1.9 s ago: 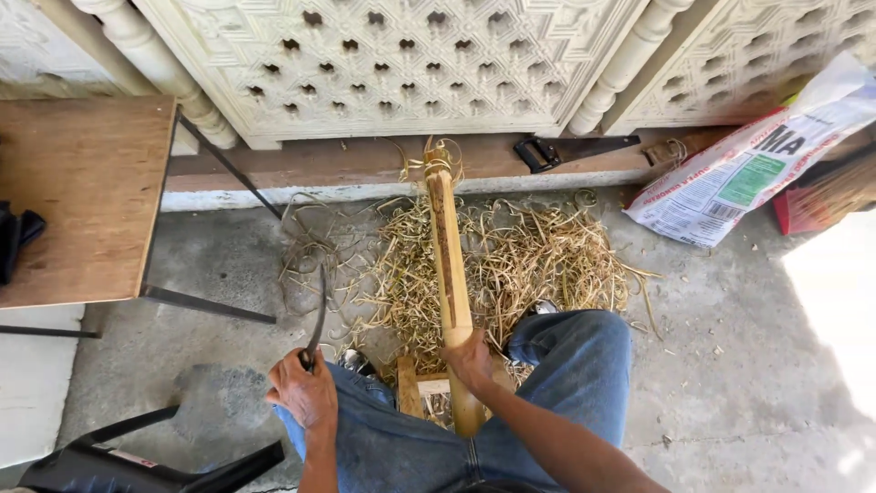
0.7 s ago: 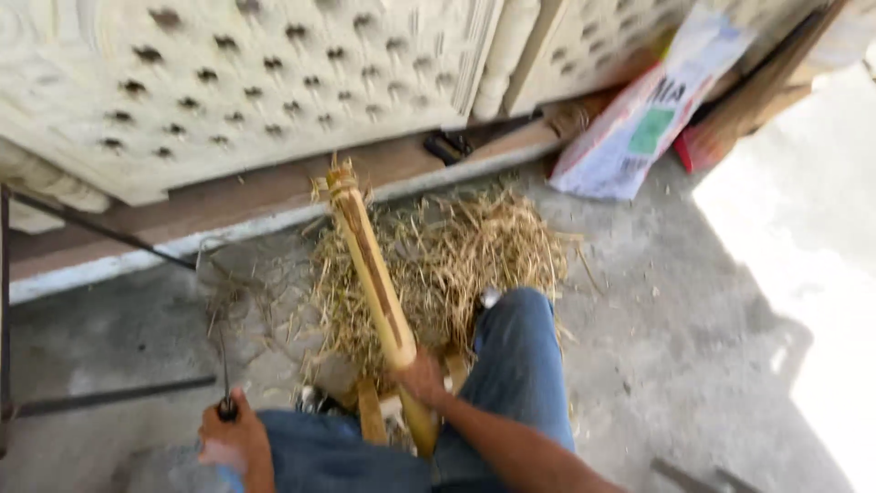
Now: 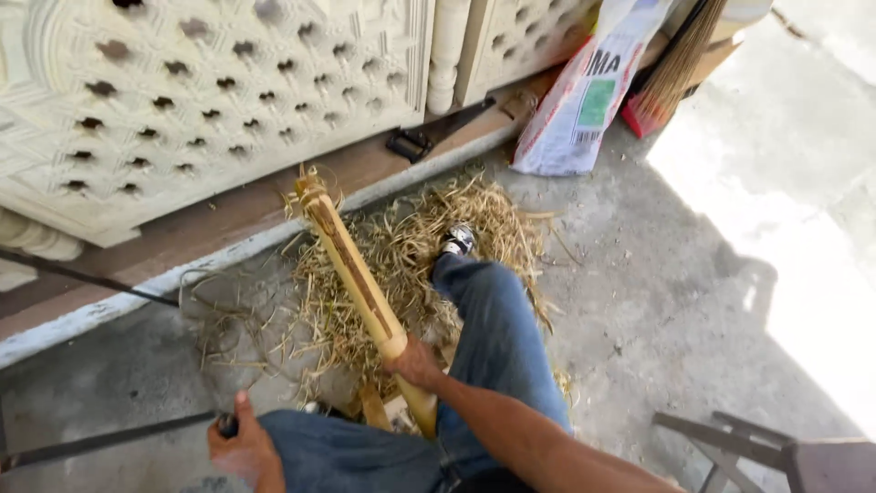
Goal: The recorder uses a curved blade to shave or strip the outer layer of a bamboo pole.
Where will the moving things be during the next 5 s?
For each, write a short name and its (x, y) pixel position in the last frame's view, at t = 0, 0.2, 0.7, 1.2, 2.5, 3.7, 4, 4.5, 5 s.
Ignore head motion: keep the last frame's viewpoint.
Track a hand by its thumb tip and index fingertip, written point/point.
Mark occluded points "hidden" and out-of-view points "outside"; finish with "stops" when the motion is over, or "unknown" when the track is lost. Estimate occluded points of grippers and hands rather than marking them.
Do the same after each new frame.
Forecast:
curved blade with dark handle: (219, 404) (211, 423) (245, 350) (311, 338) (407, 391) (392, 381) (357, 293) (377, 354) (375, 346)
left hand: (242, 396)/(237, 427) (228, 411)/(220, 433) (281, 367)/(274, 370) (324, 327)/(324, 334) (384, 388)/(380, 390) (369, 378)/(368, 376) (336, 296)/(336, 298) (359, 347)/(355, 349) (356, 352)/(353, 345)
right hand: (381, 372)/(409, 336) (383, 376)/(406, 351) (385, 373)/(411, 358) (452, 309)/(442, 312) (429, 345)/(427, 368) (424, 335)/(422, 361) (392, 267)/(391, 284) (415, 311)/(416, 336) (411, 307)/(412, 333)

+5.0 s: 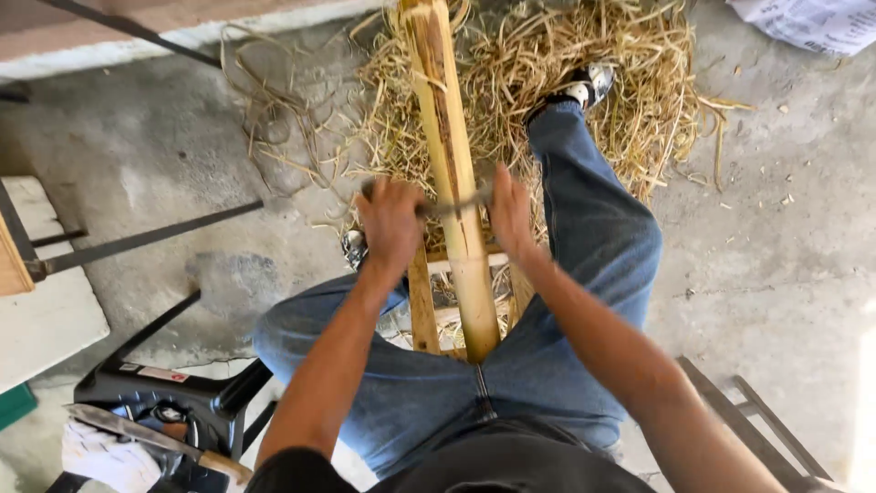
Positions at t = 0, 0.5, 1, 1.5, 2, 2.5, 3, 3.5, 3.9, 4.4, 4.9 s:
curved blade with dark handle: (443, 208) (432, 136) (445, 224) (424, 98) (453, 273) (454, 277) (438, 155) (448, 233) (440, 212) (435, 137) (459, 289)
left hand: (420, 209)/(418, 203) (406, 127)/(402, 130) (423, 213)/(417, 218) (400, 95)/(397, 105) (429, 250)/(421, 265) (428, 249)/(419, 263) (413, 170)/(406, 166) (420, 215)/(410, 226) (414, 205)/(407, 217) (406, 130)/(401, 141) (425, 267)/(417, 283)
right hand: (502, 170)/(491, 202) (494, 101)/(481, 127) (501, 179)/(492, 208) (490, 46)/(479, 85) (510, 234)/(507, 258) (516, 241)/(516, 267) (496, 109)/(482, 146) (500, 192)/(501, 193) (490, 173)/(495, 154) (494, 77)/(492, 108) (511, 256)/(512, 238)

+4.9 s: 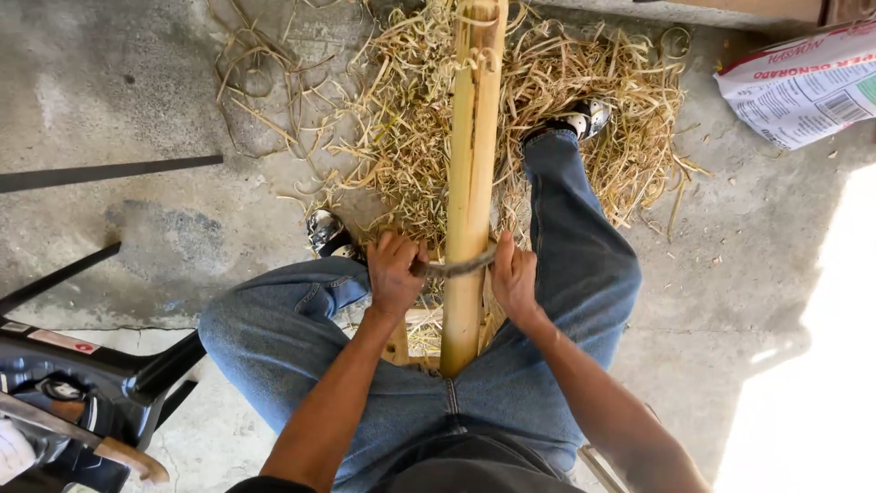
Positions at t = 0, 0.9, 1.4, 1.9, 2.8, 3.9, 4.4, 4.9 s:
curved blade with dark handle: (450, 268) (452, 253) (466, 38) (450, 205) (458, 198) (467, 94) (470, 33) (466, 110)
left hand: (426, 241)/(417, 256) (430, 226)/(418, 240) (432, 32)/(433, 49) (428, 176)/(417, 191) (440, 180)/(427, 186) (448, 75)/(441, 81) (455, 34)/(441, 31) (444, 99)/(435, 97)
right hand: (500, 245)/(505, 228) (502, 227)/(505, 215) outside/(541, 10) (504, 163)/(507, 181) (520, 168)/(504, 202) (539, 52)/(517, 65) (547, 22)/(514, 54) (540, 98)/(513, 129)

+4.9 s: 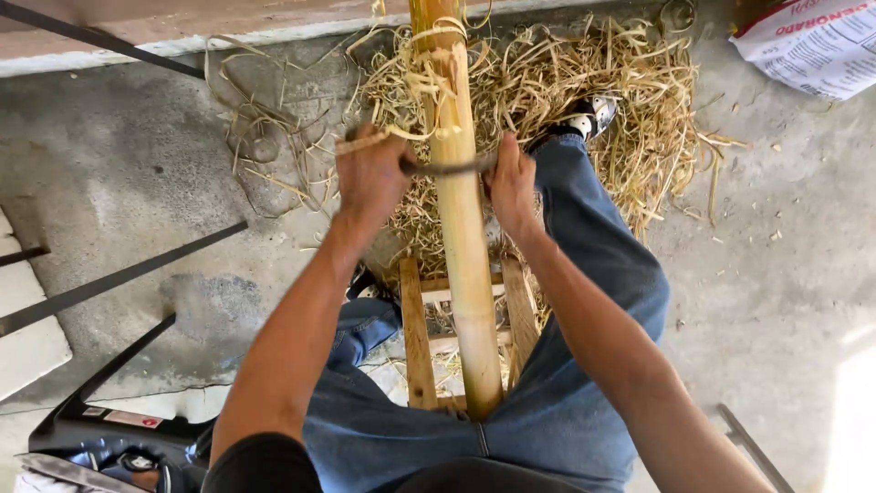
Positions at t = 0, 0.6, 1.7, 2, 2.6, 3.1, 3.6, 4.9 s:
bamboo pole: (461, 208) (461, 208) (464, 231) (484, 236) (501, 218) (478, 219) (491, 196) (470, 248)
curved blade with dark handle: (438, 168) (435, 90) (370, 67) (379, 244) (313, 326) (256, 280) (261, 285) hidden
left hand: (414, 163)/(404, 163) (405, 69)/(398, 79) (335, 68)/(338, 64) (400, 257)/(396, 262) (343, 355)/(320, 359) (288, 313)/(273, 318) (295, 320)/(282, 324) unknown
right hand: (511, 143)/(490, 177) (512, 52)/(490, 99) (449, 293)/(483, 264) (459, 281)/(494, 261) (493, 291)/(522, 273) (468, 293)/(503, 269) (506, 264)/(498, 261) (438, 179)/(483, 144)

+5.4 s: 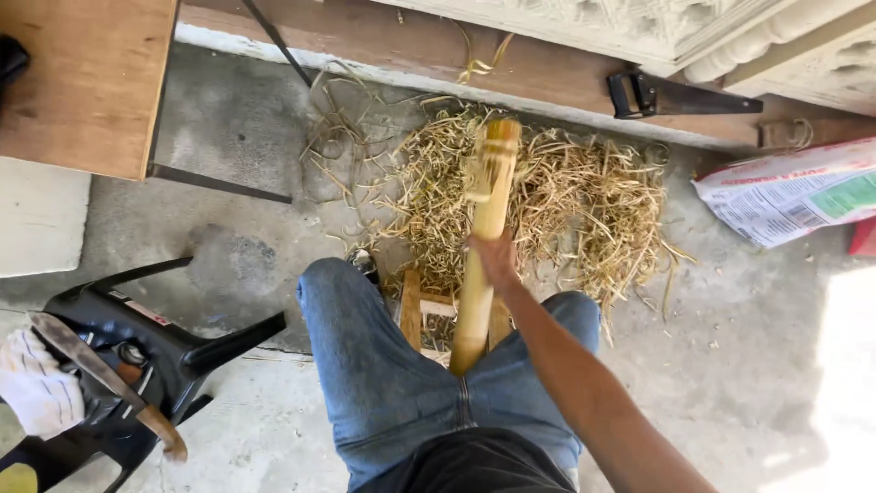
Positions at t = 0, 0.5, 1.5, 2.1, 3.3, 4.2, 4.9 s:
bamboo pole: (483, 246) (492, 267) (485, 263) stops
curved blade with dark handle: hidden hidden (397, 223) (472, 270) (490, 183) (470, 265) (476, 231)
right hand: (467, 237)/(513, 226) (472, 257)/(503, 246) (596, 132)/(587, 159) (526, 254)/(510, 276) (541, 184)/(528, 204) (526, 236)/(519, 264) (528, 204)/(517, 230)

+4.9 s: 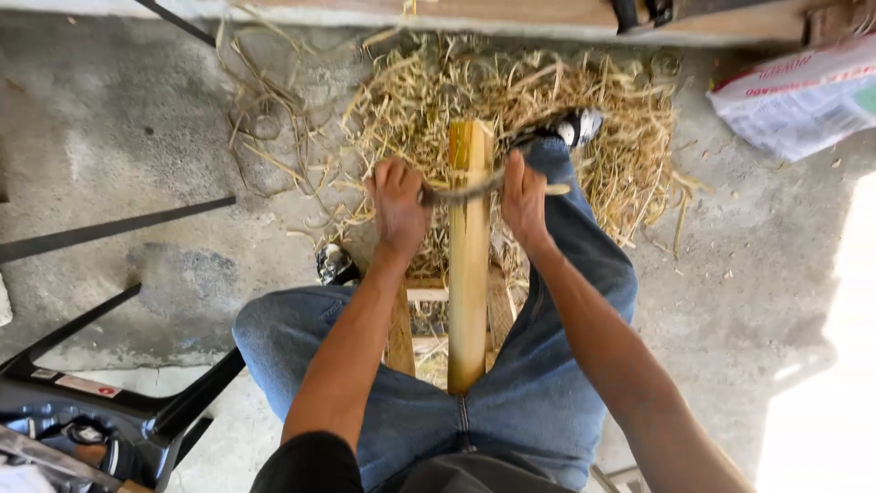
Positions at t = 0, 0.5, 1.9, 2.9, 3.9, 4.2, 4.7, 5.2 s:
curved blade with dark handle: (454, 196) (457, 255) (450, 118) (451, 242) (459, 215) (458, 142) (456, 117) (453, 128)
left hand: (427, 179)/(421, 181) (431, 238)/(425, 237) (421, 133)/(418, 135) (430, 220)/(420, 216) (438, 190)/(435, 187) (442, 113)/(434, 123) (438, 97)/(434, 105) (420, 127)/(422, 123)
right hand: (513, 152)/(504, 183) (505, 209)/(503, 226) (507, 75)/(497, 116) (510, 210)/(497, 233) (521, 182)/(493, 208) (517, 126)/(495, 153) (521, 108)/(503, 133) (525, 105)/(499, 136)

